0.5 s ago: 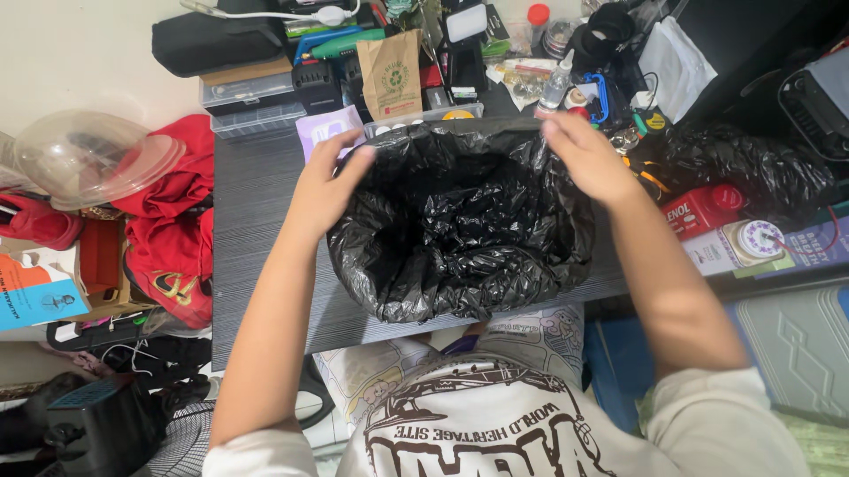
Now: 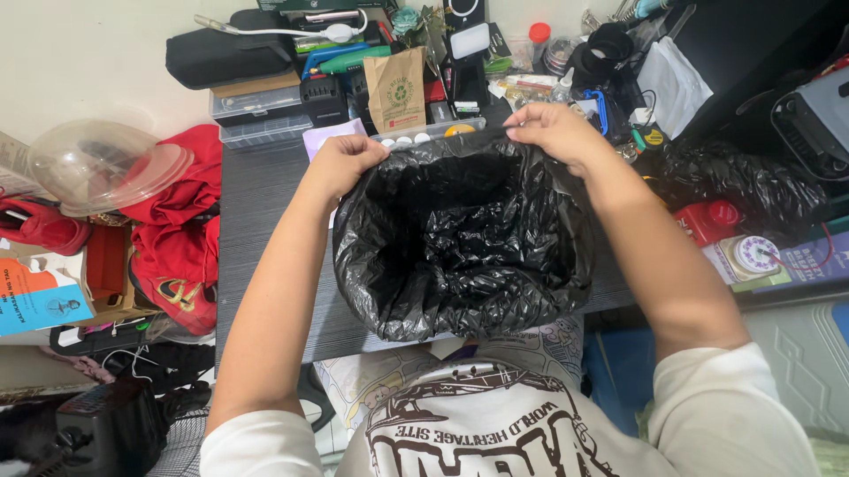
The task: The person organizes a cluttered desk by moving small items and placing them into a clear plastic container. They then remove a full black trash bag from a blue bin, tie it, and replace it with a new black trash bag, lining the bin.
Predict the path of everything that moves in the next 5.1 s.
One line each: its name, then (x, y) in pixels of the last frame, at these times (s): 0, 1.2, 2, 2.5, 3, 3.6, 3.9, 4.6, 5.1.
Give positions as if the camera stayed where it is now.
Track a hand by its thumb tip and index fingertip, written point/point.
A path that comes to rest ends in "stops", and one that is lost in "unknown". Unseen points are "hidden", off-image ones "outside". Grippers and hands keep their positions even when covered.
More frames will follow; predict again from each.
bin lined with black trash bag: (463, 233) (463, 265) (467, 286) (471, 277) (465, 265) (483, 258) (487, 259) (487, 275) (469, 237)
left hand: (386, 152)/(386, 152) (430, 291)/(438, 267) (408, 317)/(407, 320) (438, 250)/(437, 226) (417, 272)/(413, 275) (385, 245)/(394, 193) (407, 246)/(419, 214) (417, 327)/(413, 294) (386, 235)/(385, 194)
right hand: (511, 138)/(507, 132) (497, 277)/(473, 259) (524, 322)/(512, 320) (460, 255)/(463, 221) (464, 296)/(450, 269) (438, 311)/(414, 267) (460, 302)/(436, 274) (539, 313)/(522, 298) (560, 225)/(537, 182)

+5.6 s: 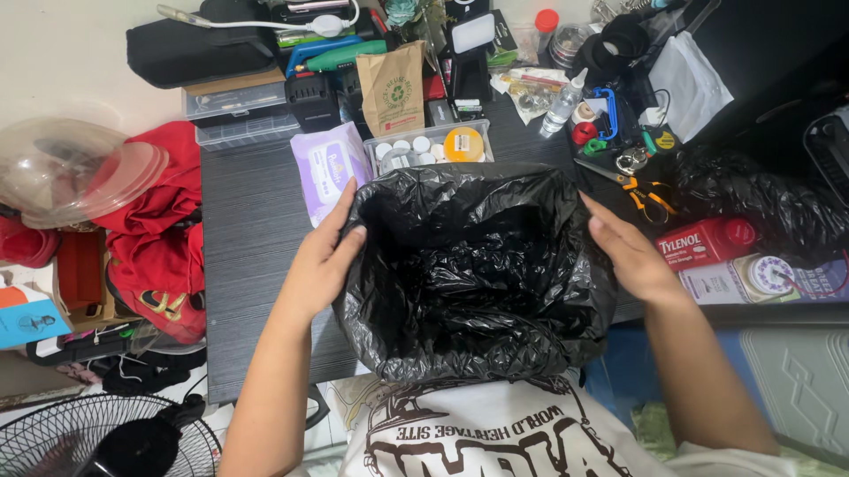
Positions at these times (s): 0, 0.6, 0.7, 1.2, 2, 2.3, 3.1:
bin lined with black trash bag: (475, 272) (477, 269) (479, 265) (417, 287) (192, 213) (197, 200) (199, 193)
left hand: (363, 234)/(353, 183) (345, 265)/(343, 241) (347, 267)/(347, 242) (270, 346)/(255, 307) (191, 343)/(162, 347) (211, 318)/(178, 322) (232, 327)/(173, 337)
right hand: (592, 220)/(580, 190) (615, 284)/(607, 250) (613, 282)/(606, 244) (566, 256)/(551, 212) (232, 68)/(227, 73) (230, 54)/(227, 64) (340, 120)/(321, 83)

